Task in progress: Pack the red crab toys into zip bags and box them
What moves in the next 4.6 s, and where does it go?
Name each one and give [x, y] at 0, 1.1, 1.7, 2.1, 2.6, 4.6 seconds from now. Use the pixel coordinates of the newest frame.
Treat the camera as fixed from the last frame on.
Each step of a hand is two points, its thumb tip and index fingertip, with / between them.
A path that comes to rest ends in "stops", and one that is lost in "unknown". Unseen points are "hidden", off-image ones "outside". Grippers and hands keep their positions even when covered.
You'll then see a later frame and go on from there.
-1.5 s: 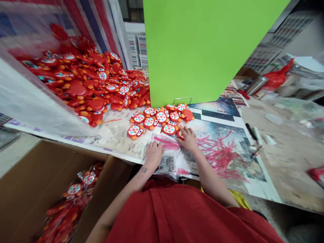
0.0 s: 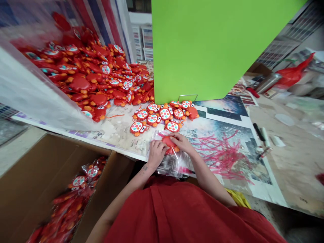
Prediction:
red crab toy: [171, 144] [167, 155] [169, 159] [171, 158] [171, 156] hidden
clear zip bag: [171, 158] [166, 152] [169, 157] [171, 157] [171, 154] hidden
thin pink strip: hidden hidden hidden [168, 138] [209, 138] hidden
left hand: [167, 147]/[167, 148] [160, 142]/[156, 135] [163, 144]/[166, 141] [164, 145]/[168, 143] [161, 143]/[161, 142] unknown
right hand: [169, 138]/[167, 137] [176, 138]/[173, 131] [165, 141]/[160, 133] [169, 137]/[164, 132] [210, 136]/[211, 132] [177, 142]/[175, 141]

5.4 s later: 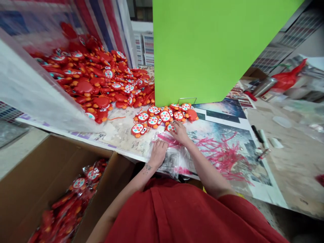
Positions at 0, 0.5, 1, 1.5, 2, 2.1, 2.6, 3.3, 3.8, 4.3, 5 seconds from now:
red crab toy: [172, 127] [175, 128] [188, 130] [175, 137] [170, 147] [171, 145] [171, 145] [169, 156] [170, 157] [171, 160] [172, 156]
thin pink strip: hidden hidden hidden hidden hidden hidden hidden hidden [164, 139] [161, 137] [215, 135]
left hand: [165, 147]/[168, 146] [167, 148]/[168, 146] [166, 147]/[168, 146] [168, 148]/[170, 147] [167, 146]/[168, 146] [167, 146]/[168, 146] [170, 148]/[168, 147] [162, 142]/[159, 135] [164, 146]/[166, 145] [164, 148]/[167, 151] [163, 146]/[164, 145]
right hand: [172, 132]/[171, 124] [172, 132]/[175, 125] [188, 132]/[189, 128] [176, 138]/[175, 132] [170, 137]/[167, 137] [175, 135]/[173, 137] [179, 144]/[174, 139] [178, 139]/[175, 133] [172, 141]/[168, 136] [166, 143]/[160, 137] [212, 137]/[211, 134]

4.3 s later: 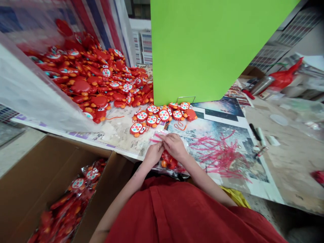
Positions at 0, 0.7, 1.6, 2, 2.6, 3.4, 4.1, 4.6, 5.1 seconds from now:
red crab toy: [170, 159] [171, 155] [168, 151] [170, 152] [169, 151] [26, 193] hidden hidden hidden
red crab toy: [136, 128] [136, 128] [136, 128] [136, 128] [136, 128] [136, 128] [136, 128] [135, 131] [162, 127]
clear zip bag: [170, 157] [172, 154] [168, 151] [169, 153] [169, 152] [27, 192] hidden hidden hidden
thin pink strip: [160, 136] [214, 134] hidden hidden hidden hidden hidden hidden hidden
left hand: [162, 147]/[166, 150] [162, 145]/[163, 144] [159, 144]/[159, 142] [157, 145]/[158, 146] [159, 144]/[157, 141] [62, 157]/[46, 151] [165, 146]/[163, 145] unknown
right hand: [165, 142]/[158, 136] [211, 135]/[209, 133] [178, 141]/[177, 139] [180, 141]/[179, 142] [176, 142]/[174, 138] [175, 141]/[173, 139] [159, 131]/[156, 127] [133, 140]/[129, 131] [161, 128]/[162, 121]

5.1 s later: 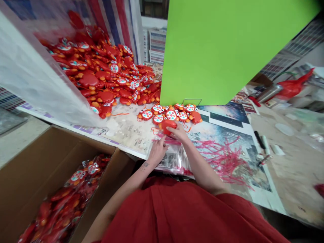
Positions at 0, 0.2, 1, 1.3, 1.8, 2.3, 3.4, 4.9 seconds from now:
red crab toy: [169, 127] [179, 138] [171, 144] [169, 143] [170, 158] [172, 155] [173, 157] [173, 154]
thin pink strip: hidden hidden hidden hidden [167, 138] [170, 138] [188, 135] hidden
left hand: [168, 146]/[166, 138] [168, 145]/[166, 136] [168, 145]/[168, 145] [167, 144]/[166, 144] [166, 144]/[167, 145] [164, 143]/[164, 143] [164, 145]/[167, 143] [161, 148]/[162, 149]
right hand: [167, 128]/[168, 121] [179, 139]/[177, 130] [169, 137]/[166, 135] [177, 138]/[176, 135] [178, 139]/[174, 132] [180, 137]/[176, 130] [191, 135]/[190, 131] [182, 143]/[181, 144]

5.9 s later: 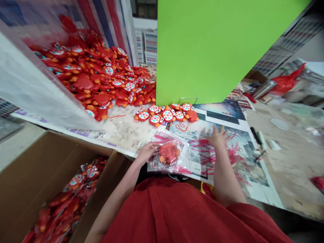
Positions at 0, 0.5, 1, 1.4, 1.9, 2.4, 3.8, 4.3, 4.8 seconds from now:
red crab toy: [169, 153] [164, 150] [18, 184] hidden hidden hidden hidden hidden hidden
red crab toy: [192, 115] [192, 115] [192, 115] [192, 115] [192, 115] [193, 122] [179, 137] [172, 137] [166, 146]
clear zip bag: [170, 152] [164, 152] [17, 181] hidden hidden hidden hidden hidden hidden
left hand: [160, 146]/[160, 146] [155, 144]/[155, 143] [73, 151]/[56, 140] [160, 144]/[158, 142] [161, 145]/[159, 144] [162, 145]/[160, 144] [164, 147]/[161, 135] [165, 149]/[166, 148] [162, 147]/[163, 146]
right hand: [207, 132]/[214, 126] [174, 138]/[173, 139] [170, 142]/[169, 142] [171, 142]/[169, 142] [183, 128]/[184, 127] [181, 133]/[181, 133] [179, 141]/[181, 134] [172, 137]/[173, 131] [163, 136]/[160, 136]

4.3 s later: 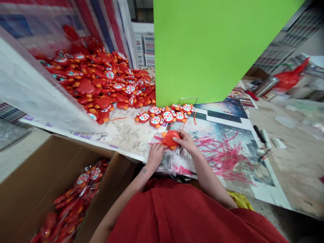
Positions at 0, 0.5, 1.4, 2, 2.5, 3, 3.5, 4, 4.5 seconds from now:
red crab toy: [172, 138] [166, 147] [165, 150] [169, 153] [170, 154] [170, 158] [171, 158] [173, 155] [172, 154]
clear zip bag: [167, 158] [164, 160] [168, 155] [169, 151] [170, 153] [171, 156] [171, 156] [173, 152] [172, 151]
thin pink strip: hidden hidden hidden hidden hidden hidden hidden [178, 133] [206, 138]
left hand: [166, 150]/[166, 149] [163, 148]/[164, 148] [163, 147]/[163, 148] [161, 144]/[159, 140] [162, 144]/[162, 142] [162, 146]/[164, 140] [163, 146]/[165, 141] [163, 145]/[165, 141] [161, 144]/[160, 143]
right hand: [172, 138]/[173, 132] [164, 138]/[160, 138] [174, 142]/[168, 133] [177, 137]/[171, 130] [167, 141]/[162, 137] [163, 140]/[157, 134] [164, 140]/[157, 133] [181, 132]/[183, 128] [210, 136]/[210, 136]

